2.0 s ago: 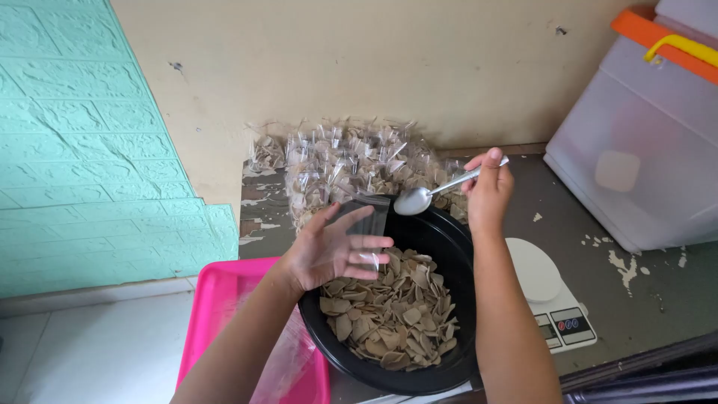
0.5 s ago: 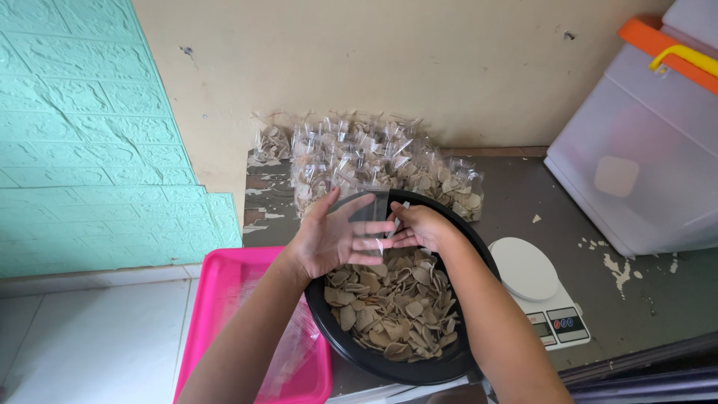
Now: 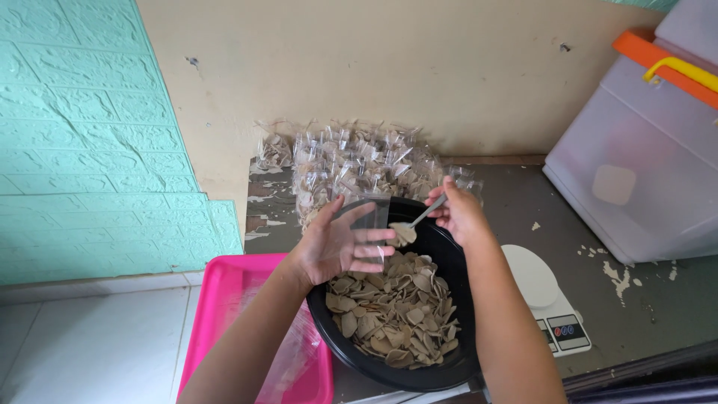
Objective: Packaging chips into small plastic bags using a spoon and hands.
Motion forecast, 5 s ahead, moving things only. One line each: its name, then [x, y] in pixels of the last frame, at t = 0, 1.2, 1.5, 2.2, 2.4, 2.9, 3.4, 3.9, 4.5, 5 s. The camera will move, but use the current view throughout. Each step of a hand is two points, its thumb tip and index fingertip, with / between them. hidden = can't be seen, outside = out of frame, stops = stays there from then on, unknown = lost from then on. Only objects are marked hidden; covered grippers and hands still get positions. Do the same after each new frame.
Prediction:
metal spoon: [424, 214] [455, 184] [431, 225] [423, 241] [432, 235] [414, 243] [408, 238] [397, 233] [391, 235] [405, 225]
right hand: [448, 175]/[432, 193] [510, 161]/[479, 171] [421, 201]/[425, 212] [429, 192]/[427, 204] [421, 202]/[425, 203] [410, 206]/[406, 223] [409, 201]/[402, 217] [401, 199]/[393, 216] [394, 203]/[385, 218] [421, 185]/[407, 200]

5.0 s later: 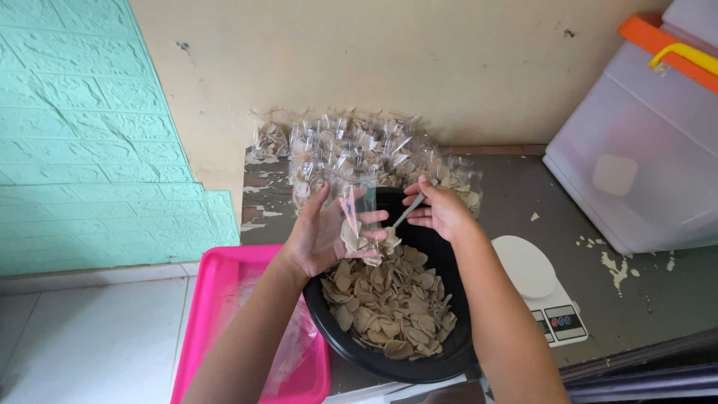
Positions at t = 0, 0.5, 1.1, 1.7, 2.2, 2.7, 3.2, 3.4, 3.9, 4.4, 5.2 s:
metal spoon: [404, 215] [447, 202] [457, 185] [471, 178] [405, 219] [406, 225] [394, 224] [392, 224] [392, 218] [407, 212] [432, 185]
small clear plastic bag: [356, 221] [365, 230] [377, 242] [361, 224] [336, 204] [335, 205] [336, 205] [336, 206] [335, 206] [335, 207] [365, 241]
left hand: [324, 183]/[369, 193] [348, 189]/[384, 208] [375, 205]/[399, 228] [340, 183]/[379, 198] [297, 180]/[328, 180] [302, 178]/[329, 177] [305, 179]/[334, 179] [303, 180]/[333, 179] [299, 179]/[330, 176] [302, 180]/[334, 178] [360, 200]/[389, 218]
right hand: [421, 174]/[407, 190] [476, 163]/[458, 174] [498, 155]/[473, 164] [536, 158]/[504, 157] [397, 191]/[393, 187] [417, 191]/[411, 197] [406, 193]/[397, 201] [407, 190]/[398, 201] [414, 186]/[402, 196] [429, 179]/[417, 190] [470, 159]/[455, 164]

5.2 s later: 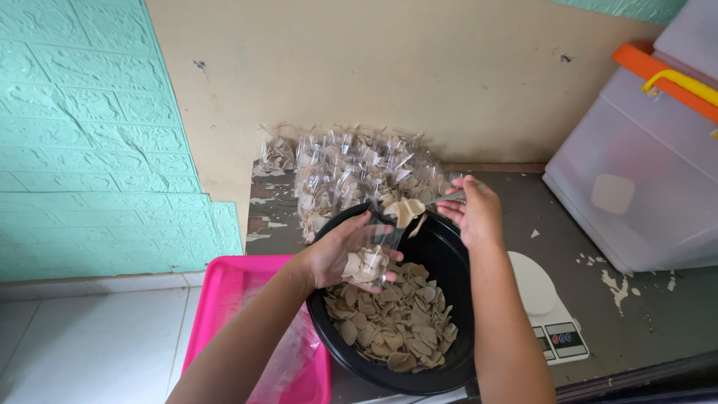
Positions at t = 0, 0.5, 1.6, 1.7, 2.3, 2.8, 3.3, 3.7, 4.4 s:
metal spoon: [435, 201] [444, 191] [394, 231] [393, 232] [392, 229] [409, 217] [432, 215] [445, 204] [410, 175]
small clear plastic bag: [370, 254] [366, 248] [345, 226] [343, 225] [339, 225] [344, 227] [354, 237] [362, 247] [356, 246]
left hand: [366, 214]/[393, 231] [356, 209]/[394, 220] [330, 203]/[357, 191] [326, 201]/[353, 189] [315, 202]/[345, 188] [318, 201]/[352, 190] [343, 205]/[374, 203] [360, 214]/[384, 222] [344, 210]/[387, 217]
right hand: [472, 177]/[457, 181] [502, 170]/[481, 166] [409, 204]/[400, 212] [410, 205]/[400, 213] [415, 202]/[403, 207] [436, 191]/[424, 195] [462, 188]/[450, 193] [480, 179]/[467, 183] [455, 136]/[439, 136]

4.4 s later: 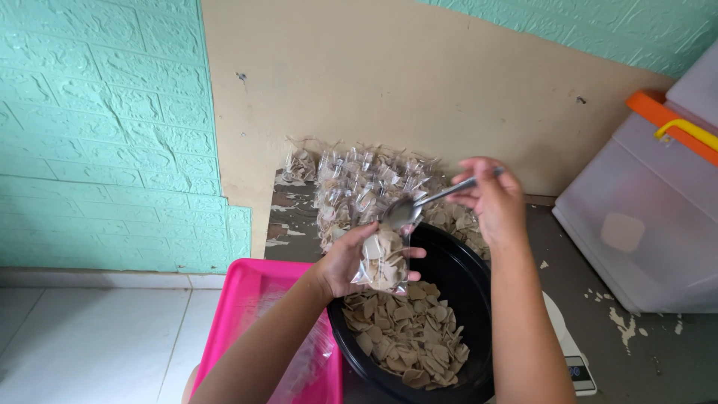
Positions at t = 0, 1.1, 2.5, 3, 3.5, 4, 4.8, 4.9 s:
metal spoon: [440, 194] [409, 249] [442, 231] [462, 224] [443, 216] [462, 211] hidden hidden
small clear plastic bag: [384, 257] [372, 239] [374, 242] [381, 247] [392, 259] [395, 266] [390, 257] [388, 251]
left hand: [377, 221]/[414, 232] [359, 213]/[387, 206] [364, 213]/[391, 209] [374, 214]/[398, 218] [391, 222]/[420, 247] [396, 232]/[426, 249] [385, 223]/[420, 242] [382, 216]/[418, 234]
right hand: [487, 161]/[470, 160] [421, 223]/[411, 232] [471, 204]/[458, 210] [498, 200]/[485, 202] [472, 184]/[457, 189] [522, 183]/[498, 181] [410, 253]/[408, 245] [417, 240]/[416, 239]

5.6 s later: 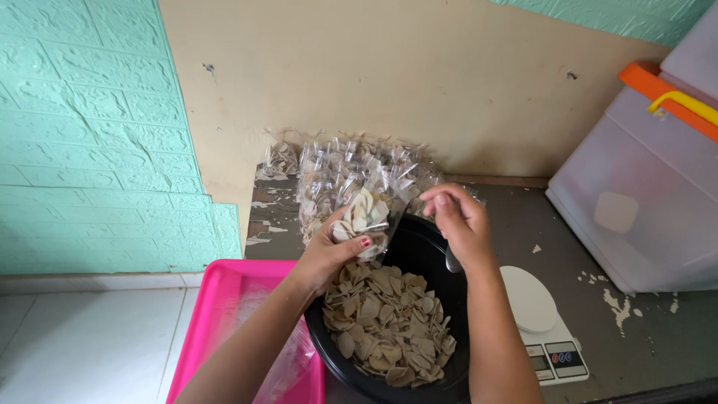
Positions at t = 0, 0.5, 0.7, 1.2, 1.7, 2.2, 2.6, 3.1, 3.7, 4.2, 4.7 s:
small clear plastic bag: [367, 218] [365, 221] [371, 225] [376, 224] [443, 232] [546, 291] [527, 294] [529, 294] [529, 295] [552, 282] [386, 254]
left hand: [371, 241]/[364, 209] [370, 236]/[360, 208] [371, 241]/[364, 214] [369, 235]/[369, 213] [366, 228]/[370, 216] [365, 229]/[377, 224] [363, 230]/[377, 226] [363, 229]/[377, 227] [358, 228]/[372, 222] [359, 229]/[368, 224] [374, 284]/[373, 221]
right hand: [438, 197]/[423, 197] [455, 189]/[435, 194] [418, 210]/[415, 193] [406, 226]/[407, 225] [463, 232]/[465, 230] [563, 280]/[569, 282] [553, 313]/[554, 312] [592, 334]/[593, 335] [545, 317]/[549, 315] [564, 282]/[567, 277] [420, 251]/[412, 243]

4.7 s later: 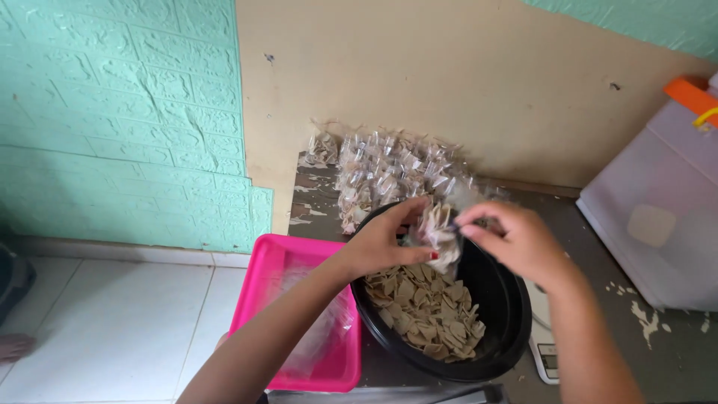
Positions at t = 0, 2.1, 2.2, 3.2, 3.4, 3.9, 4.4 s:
metal spoon: hidden hidden hidden hidden [487, 240] [502, 215] [488, 222]
small clear plastic bag: [440, 233] [336, 149] stops
small clear plastic bag: hidden hidden hidden [435, 229] [430, 240] [435, 253] [436, 260]
left hand: [433, 256]/[430, 202] [312, 183]/[301, 152] [305, 212]/[304, 188] [430, 212]/[420, 197] [430, 222]/[421, 207] [436, 245]/[425, 230] [441, 244]/[431, 233]

